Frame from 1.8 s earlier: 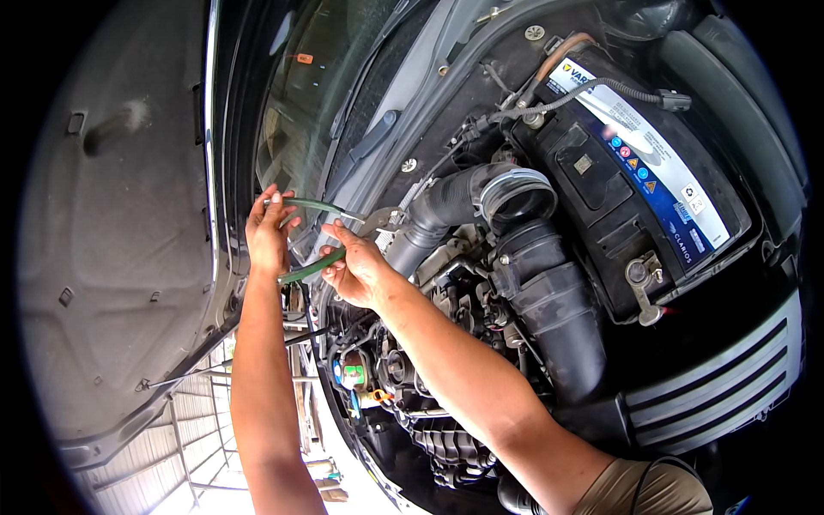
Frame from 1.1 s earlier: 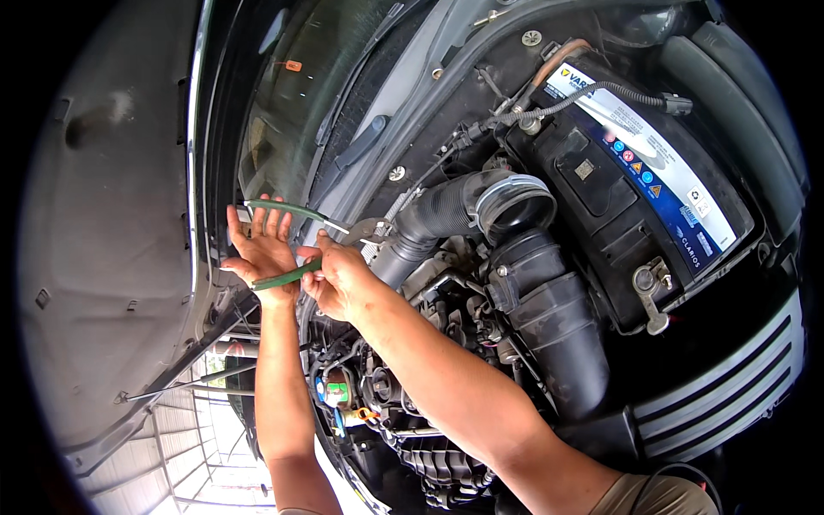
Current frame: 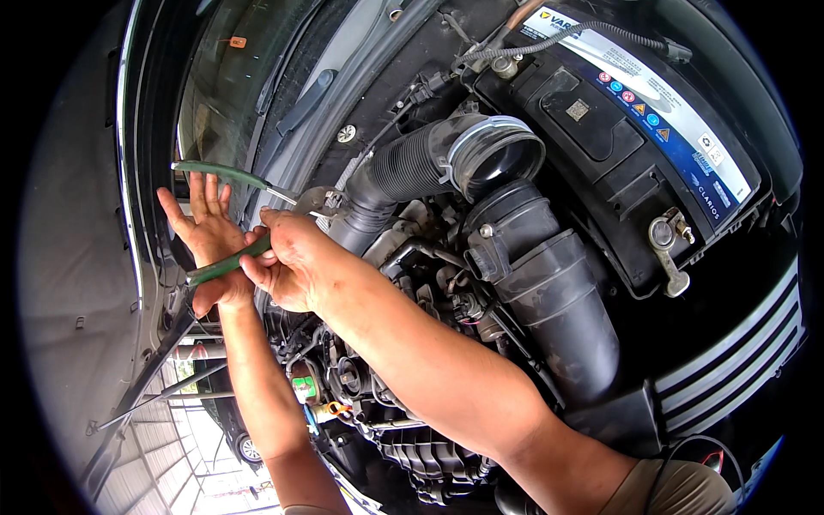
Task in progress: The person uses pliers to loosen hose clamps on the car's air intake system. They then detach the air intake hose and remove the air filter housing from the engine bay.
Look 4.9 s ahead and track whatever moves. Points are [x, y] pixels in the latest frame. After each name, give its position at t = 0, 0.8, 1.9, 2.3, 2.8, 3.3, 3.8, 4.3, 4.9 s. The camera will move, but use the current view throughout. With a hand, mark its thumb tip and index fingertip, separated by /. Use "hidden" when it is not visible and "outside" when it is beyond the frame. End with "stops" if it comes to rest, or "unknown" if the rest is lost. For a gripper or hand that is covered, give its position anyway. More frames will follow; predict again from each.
green-handled pliers: [270, 219] [282, 286] [296, 165] [298, 170] [293, 188] [291, 187] [277, 198] [277, 194] [255, 193]
left hand: [202, 317]/[160, 189] [213, 250]/[233, 247] [210, 138]/[237, 123] [221, 130]/[245, 118] [212, 139]/[237, 124] [202, 162]/[230, 133] [209, 186]/[230, 154] [206, 215]/[227, 147] [289, 196]/[268, 167]
right hand: [268, 207]/[256, 231] [274, 304]/[298, 299] [232, 178]/[248, 176] [237, 204]/[247, 205] [224, 227]/[217, 214] [217, 224]/[191, 174] [209, 250]/[191, 171] [223, 227]/[187, 166] [215, 250]/[174, 175]

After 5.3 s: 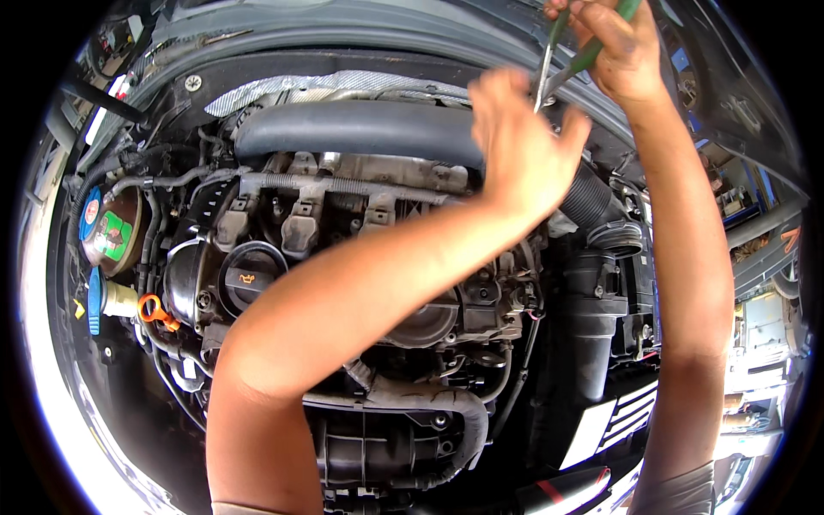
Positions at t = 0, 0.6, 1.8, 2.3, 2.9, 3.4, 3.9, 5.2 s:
green-handled pliers: [564, 64] [564, 46] [551, 44] [566, 39] [576, 45] [575, 42] [575, 42] [552, 35]
black ribbed air intake hose: [587, 197] [580, 186] [592, 187] [592, 187] [589, 193] [587, 186] [588, 178] [586, 185]
left hand: [573, 116]/[518, 67] [595, 204]/[612, 179] [579, 231]/[624, 177] [583, 220]/[618, 177] [579, 224]/[613, 177] [578, 222]/[609, 163] [580, 213]/[605, 160] [602, 209]/[621, 193]
right hand: [567, 7]/outside outside outside outside outside outside [593, 4]/outside [542, 1]/outside

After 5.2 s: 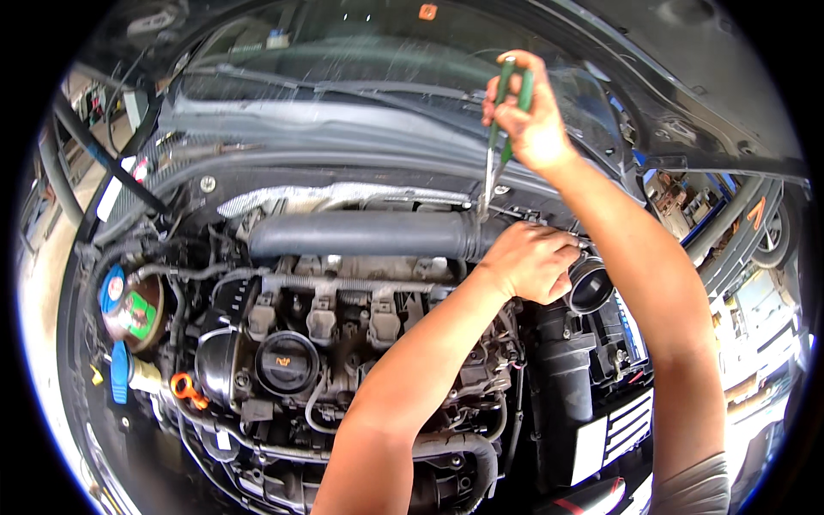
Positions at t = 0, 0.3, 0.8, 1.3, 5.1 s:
black ribbed air intake hose: [541, 254] [538, 257] [538, 257] [538, 257] [529, 270]
left hand: [556, 270]/[569, 253] [496, 174]/[461, 116] [523, 158]/[501, 106] [521, 162]/[499, 111] unknown
right hand: [489, 113]/[496, 61] [479, 112]/[492, 65] [484, 117]/[493, 66] [503, 124]/[505, 64] [492, 267]/[511, 239]

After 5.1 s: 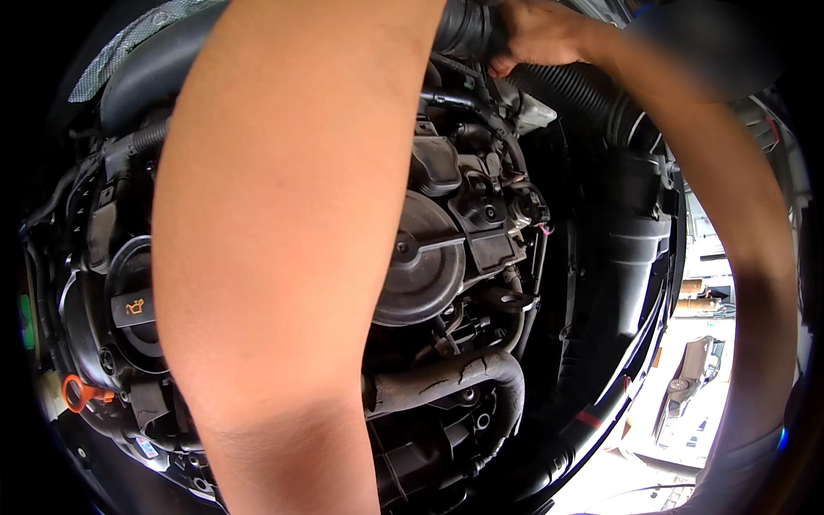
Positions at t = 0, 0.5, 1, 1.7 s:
black ribbed air intake hose: [561, 88] [566, 87] [573, 83] [577, 79]
right hand: [487, 78]/[510, 48] [480, 69]/[505, 43] [480, 65]/[496, 38] [497, 72]/[498, 28]

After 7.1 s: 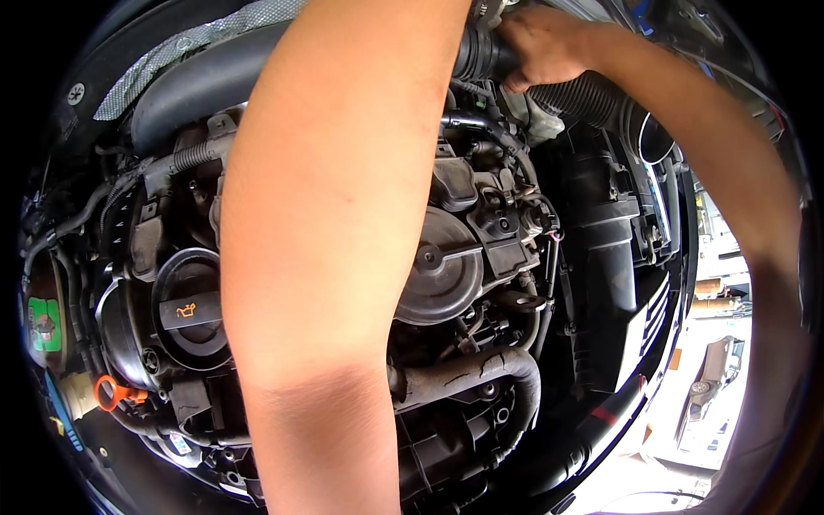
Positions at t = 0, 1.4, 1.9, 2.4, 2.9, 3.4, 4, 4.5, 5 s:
green-handled pliers: [484, 10] outside outside outside [573, 313] [311, 284] [358, 302] stops
black ribbed air intake hose: [579, 93] [553, 100] [554, 98] [537, 97] [528, 86] [538, 96] [548, 106] [550, 99] [556, 99]
right hand: [501, 87]/[510, 46] [497, 90]/[478, 14] [498, 92]/[478, 18] [495, 92]/[472, 19] [489, 94]/[468, 22] [499, 104]/[486, 35] [494, 103]/[502, 72] [502, 94]/[490, 33] [497, 96]/[496, 42]

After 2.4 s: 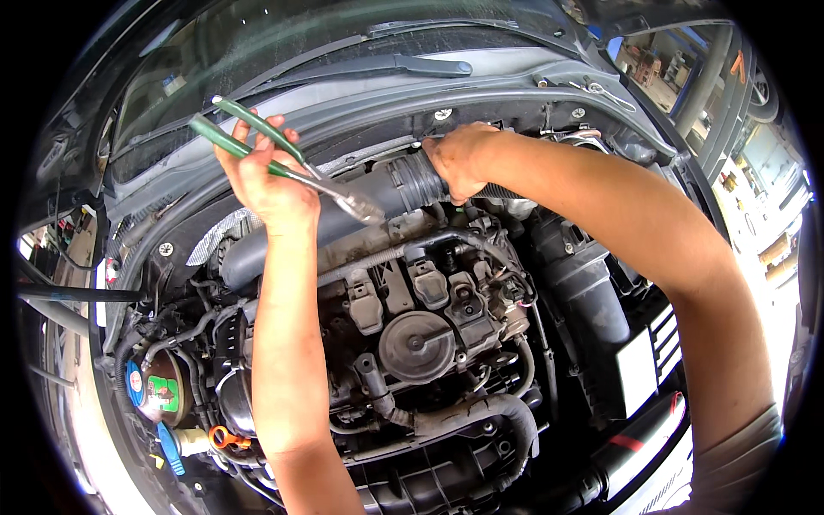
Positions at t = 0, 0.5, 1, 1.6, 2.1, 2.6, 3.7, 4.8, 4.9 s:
green-handled pliers: [290, 165] [465, 366] [348, 365] [371, 372] stops
black ribbed air intake hose: [500, 183] [492, 176] [503, 180] [510, 187] [514, 178] [516, 177] [504, 171] stops
black air filter housing cover: [608, 328] [608, 328] [608, 328] [608, 328] [608, 328] [608, 328] [608, 328] [624, 347] [634, 348]
left hand: [259, 144]/[219, 121] [462, 385]/[493, 291] [419, 404]/[418, 337] [426, 213]/[403, 152] [429, 208]/[403, 149] [434, 206]/[406, 147] stops
right hand: [462, 197]/[430, 138] [460, 200]/[429, 141] [468, 206]/[448, 144] [462, 208]/[467, 174] [472, 193]/[449, 141] [466, 199]/[456, 148] [615, 227]/[629, 210] [604, 357]/[635, 275] [615, 355]/[646, 268]

